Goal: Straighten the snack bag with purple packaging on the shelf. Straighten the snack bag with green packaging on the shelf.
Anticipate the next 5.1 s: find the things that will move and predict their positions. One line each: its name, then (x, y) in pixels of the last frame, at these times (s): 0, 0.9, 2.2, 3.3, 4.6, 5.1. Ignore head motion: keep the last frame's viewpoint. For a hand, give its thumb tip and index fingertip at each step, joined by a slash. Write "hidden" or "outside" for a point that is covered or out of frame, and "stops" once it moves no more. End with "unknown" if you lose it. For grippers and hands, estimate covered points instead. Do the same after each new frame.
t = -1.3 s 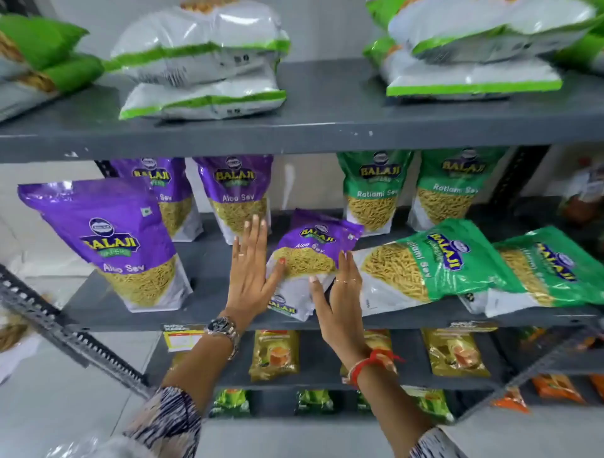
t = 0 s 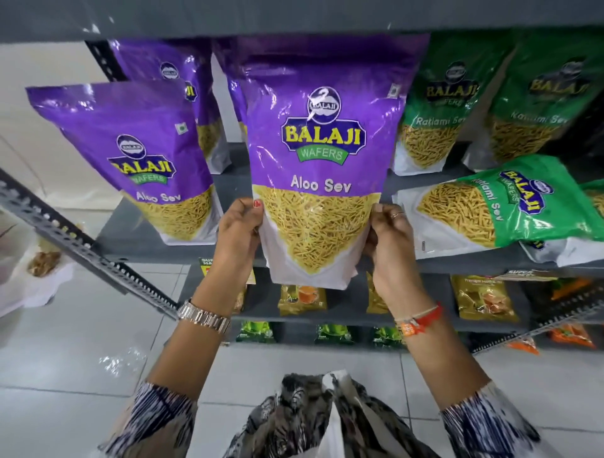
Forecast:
purple Balaji Aloo Sev bag: (319, 165) (277, 166) (275, 178) stops
green Balaji Ratlami Sev bag: (500, 208) (500, 208) (490, 189) (441, 164) (432, 161) (432, 161)
green Balaji Ratlami Sev bag: (583, 231) (583, 231) (583, 231) (583, 231) (581, 222) outside
left hand: (261, 208)/(262, 211) (236, 195)/(240, 185) (442, 171)/(437, 177) (381, 176)/(391, 176) (575, 199)/(562, 201) (532, 224)/(560, 223)
right hand: (372, 210)/(367, 211) (319, 190)/(314, 190) (524, 222)/(509, 220) (486, 172)/(473, 165) outside outside

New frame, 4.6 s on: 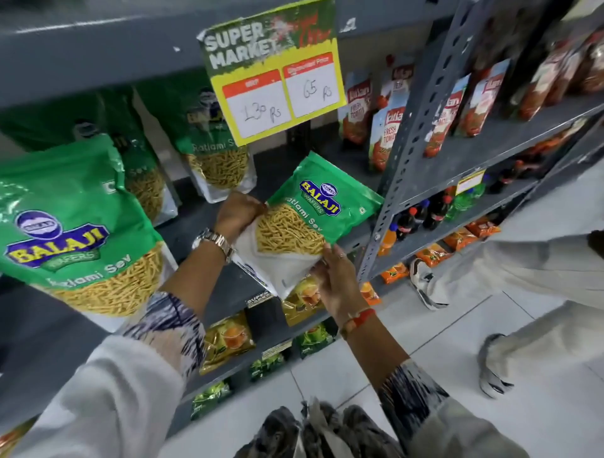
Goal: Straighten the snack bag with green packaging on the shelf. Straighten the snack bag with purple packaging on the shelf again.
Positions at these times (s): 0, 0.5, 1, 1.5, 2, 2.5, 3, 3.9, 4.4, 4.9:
green Balaji Ratlami Sev bag: (75, 246) (75, 246) (75, 246) (75, 246) (75, 246) (75, 246) (87, 245) (100, 248) stops
green Balaji Ratlami Sev bag: (304, 219) (287, 209) (266, 196) (252, 191) (244, 194) (254, 203) stops
left hand: (273, 210)/(263, 218) (206, 271)/(214, 267) (202, 248)/(204, 242) (210, 236)/(212, 227) (203, 233)/(214, 223) (67, 330)/(92, 317) (48, 282)/(69, 273) outside outside outside
right hand: (324, 249)/(316, 246) (327, 261)/(315, 250) (303, 219)/(295, 214) (293, 200)/(284, 198) (286, 207)/(277, 206) (257, 258)/(257, 253) (160, 254)/(164, 242) (136, 332)/(132, 328) outside outside

